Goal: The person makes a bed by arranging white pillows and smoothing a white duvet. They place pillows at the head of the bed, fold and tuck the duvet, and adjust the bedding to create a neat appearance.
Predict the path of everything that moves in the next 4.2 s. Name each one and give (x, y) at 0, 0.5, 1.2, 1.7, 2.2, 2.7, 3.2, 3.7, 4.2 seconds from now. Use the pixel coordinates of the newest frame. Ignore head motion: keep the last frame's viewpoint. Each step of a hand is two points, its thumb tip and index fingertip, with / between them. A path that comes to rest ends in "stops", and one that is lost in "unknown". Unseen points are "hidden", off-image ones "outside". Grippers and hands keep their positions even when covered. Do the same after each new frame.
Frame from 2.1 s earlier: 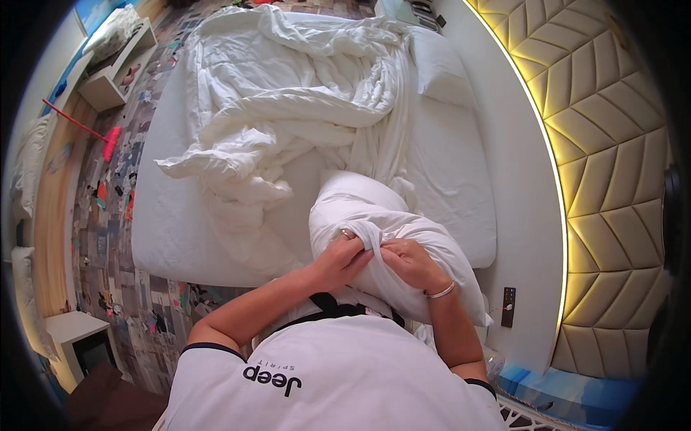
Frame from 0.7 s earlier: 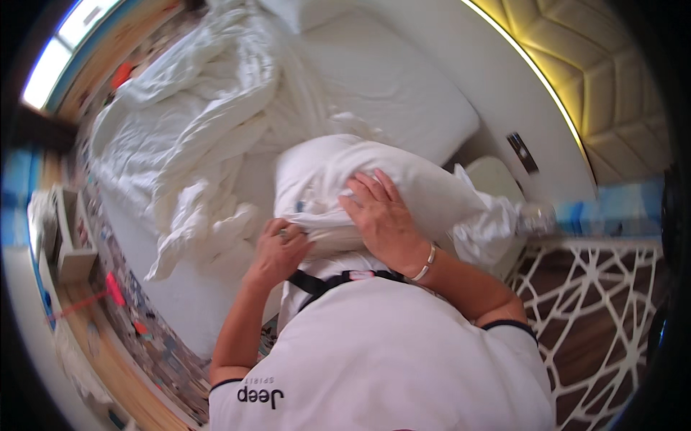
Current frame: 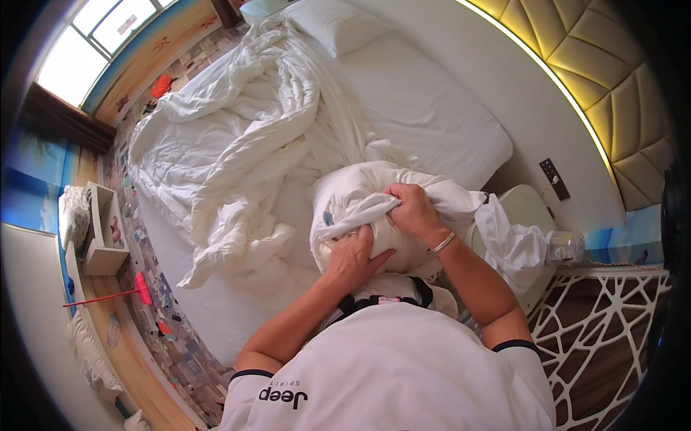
cream pillow: (383, 228) (364, 232) (334, 253) (342, 251) (341, 247) (332, 257) (342, 242) (360, 248) (374, 244)
white pillowcase: (383, 199) (369, 195) (325, 216) (320, 217) (314, 216) (316, 218) (335, 191) (344, 191) (366, 183)
left hand: (388, 256)/(372, 234) (327, 263)/(315, 264) (381, 271)/(363, 228) (371, 255)/(355, 254) (368, 272)/(348, 273) (377, 256)/(355, 246) (380, 282)/(359, 286) (305, 262)/(294, 267) (329, 265)/(324, 280)
right hand: (386, 204)/(385, 198) (385, 206)/(377, 194) (397, 213)/(390, 221) (384, 203)/(375, 202) (370, 191)/(362, 180) (351, 216)/(338, 206) (353, 190)/(353, 184) (344, 213)/(332, 201) (316, 247)/(316, 240)

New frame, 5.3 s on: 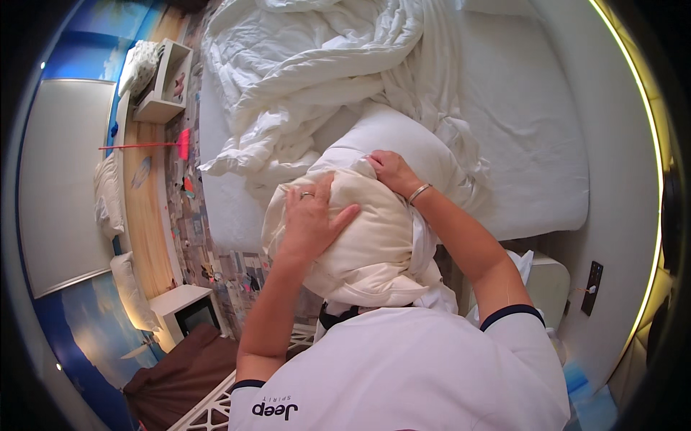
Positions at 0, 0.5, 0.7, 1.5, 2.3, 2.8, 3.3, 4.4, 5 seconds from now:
cream pillow: (362, 221) (328, 231) (324, 234) (297, 201) (318, 226) (312, 250) (311, 233) (303, 230) (296, 234)
white pillowcase: (394, 151) (379, 183) (375, 185) (370, 179) (377, 174) (354, 180) (384, 181) (400, 220) (395, 232)
left hand: (348, 204)/(330, 180) (287, 199)/(286, 203) (278, 198)/(280, 202) (310, 228)/(319, 206) (302, 214)/(279, 196) (315, 252)/(313, 238) (319, 280)/(319, 274) (335, 228)/(335, 227) (331, 240)/(327, 237)
right hand: (365, 162)/(369, 165) (367, 266)/(378, 229) (358, 261)/(372, 236) (347, 210)/(347, 195) (371, 210)/(369, 207) (312, 226)/(305, 202) (343, 223)/(339, 221) (342, 204)/(342, 216) (319, 224)/(329, 228)

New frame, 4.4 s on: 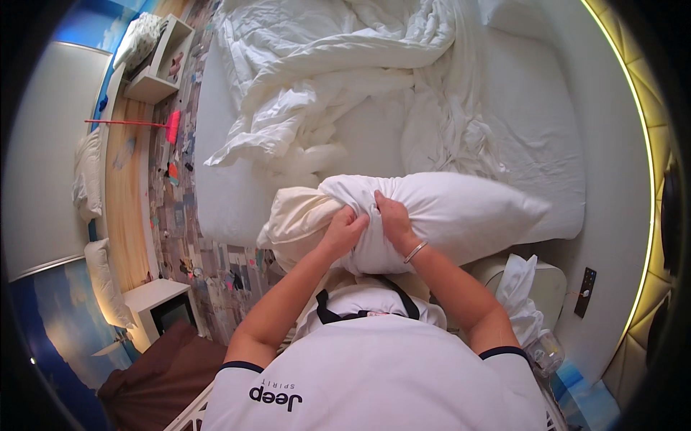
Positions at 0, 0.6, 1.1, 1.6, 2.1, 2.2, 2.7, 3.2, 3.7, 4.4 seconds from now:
cream pillow: (329, 221) (319, 225) (321, 230) (329, 228) (318, 180) (323, 173) (326, 185) (317, 207) (310, 221) (304, 222)
white pillowcase: (437, 215) (429, 228) (429, 224) (428, 241) (430, 195) (425, 186) (433, 190) (433, 201) (435, 206) (417, 228)
left hand: (368, 221)/(366, 220) (359, 234)/(352, 231) (374, 253)/(368, 230) (373, 260)/(361, 237) (364, 228)/(356, 201) (360, 224)/(352, 203) (371, 240)/(371, 231) (373, 180)/(347, 171) (355, 189)/(345, 197) (358, 212)/(345, 216)
right hand: (377, 195)/(371, 209) (350, 215)/(356, 221) (339, 209)/(349, 209) (374, 188)/(376, 189) (374, 171)/(367, 174) (372, 187)/(369, 187) (366, 164)/(369, 156) (389, 201)/(380, 199) (370, 172)/(373, 171) (372, 255)/(378, 237)

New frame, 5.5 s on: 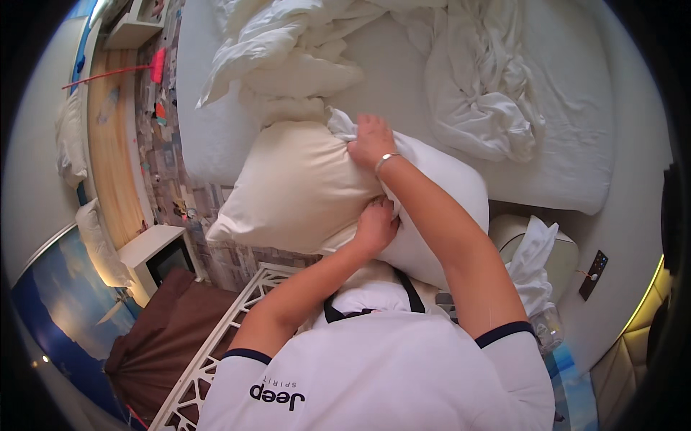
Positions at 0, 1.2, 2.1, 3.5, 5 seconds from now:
cream pillow: (313, 189) (334, 163) (349, 179) (524, 250) (484, 213)
white pillowcase: (432, 205) (466, 111) (480, 154) hidden (520, 111)
left hand: (395, 217)/(387, 204) (412, 153)/(391, 123) (393, 197)/(379, 188) (545, 229)/(575, 226) (419, 121)/(404, 85)
right hand: (363, 141)/(366, 121) (432, 132)/(430, 124) (457, 161)/(469, 148) unknown

